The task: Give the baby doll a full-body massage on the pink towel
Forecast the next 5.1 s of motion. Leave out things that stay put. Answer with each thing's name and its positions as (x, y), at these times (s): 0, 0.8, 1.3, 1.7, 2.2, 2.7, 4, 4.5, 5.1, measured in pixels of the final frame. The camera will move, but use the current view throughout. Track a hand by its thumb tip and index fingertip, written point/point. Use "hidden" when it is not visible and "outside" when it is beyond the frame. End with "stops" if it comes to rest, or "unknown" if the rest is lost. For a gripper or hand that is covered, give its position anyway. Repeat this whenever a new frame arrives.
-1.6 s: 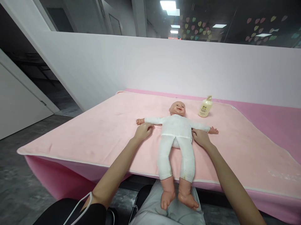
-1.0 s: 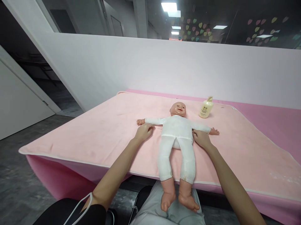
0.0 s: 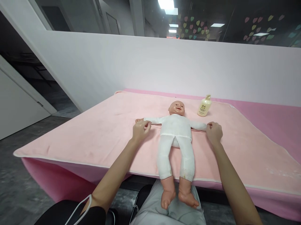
left hand: (149, 123)/(151, 124) (168, 187)/(156, 170) (162, 179)/(148, 166) (151, 171)/(140, 164) (155, 156)/(149, 149) (172, 140)/(167, 133) (154, 152)/(146, 146) (161, 142)/(154, 135) (153, 154)/(145, 147)
right hand: (210, 126)/(207, 125) (214, 124)/(215, 124) (210, 121)/(210, 123) (205, 122)/(207, 123) (190, 119)/(193, 114) (185, 121)/(186, 114) (198, 118)/(197, 119) (188, 121)/(188, 117) (196, 119)/(195, 120)

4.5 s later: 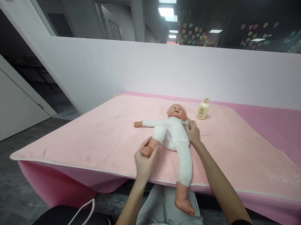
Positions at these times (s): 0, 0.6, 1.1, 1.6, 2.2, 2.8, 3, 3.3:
left hand: (158, 146)/(152, 138) (150, 159)/(142, 150) (159, 142)/(153, 135) (154, 152)/(148, 144) (165, 136)/(160, 128) (149, 153)/(142, 146) (140, 165)/(134, 159) (145, 159)/(139, 151)
right hand: (186, 125)/(186, 120) (195, 122)/(194, 124) (186, 127)/(184, 121) (191, 123)/(190, 122) (186, 127)/(183, 119) (195, 123)/(193, 124) stops

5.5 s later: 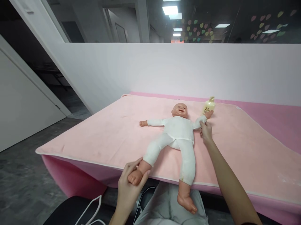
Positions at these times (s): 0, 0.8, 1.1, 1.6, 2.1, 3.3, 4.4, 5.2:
left hand: (149, 170)/(144, 159) (153, 126)/(153, 118) (151, 125)/(150, 119) (150, 121)/(143, 114) unknown

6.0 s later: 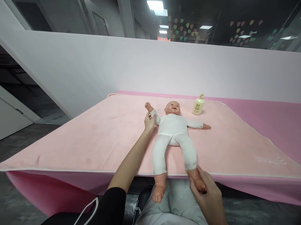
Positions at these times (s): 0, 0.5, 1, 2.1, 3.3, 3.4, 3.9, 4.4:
left hand: (155, 116)/(154, 112) (166, 123)/(172, 117) (161, 118)/(161, 112) (155, 115)/(155, 112) (147, 118)/(139, 115) (146, 118)/(138, 116) (142, 118)/(136, 114) (148, 120)/(149, 117)
right hand: (194, 179)/(196, 166) (184, 142)/(186, 132) (188, 180)/(191, 168) (189, 163)/(190, 152) (199, 182)/(203, 169) (199, 183)/(203, 170) (201, 187)/(203, 175) (190, 124)/(189, 126)

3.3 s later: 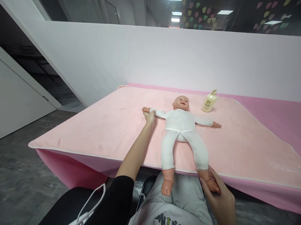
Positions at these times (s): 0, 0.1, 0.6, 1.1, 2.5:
left hand: (154, 111)/(147, 108) (153, 112)/(146, 108) (150, 112)/(143, 106) (155, 113)/(157, 110) (166, 117)/(168, 116)
right hand: (204, 180)/(209, 168) (204, 181)/(209, 169) (206, 186)/(209, 174) (198, 121)/(197, 123) (196, 124)/(193, 126)

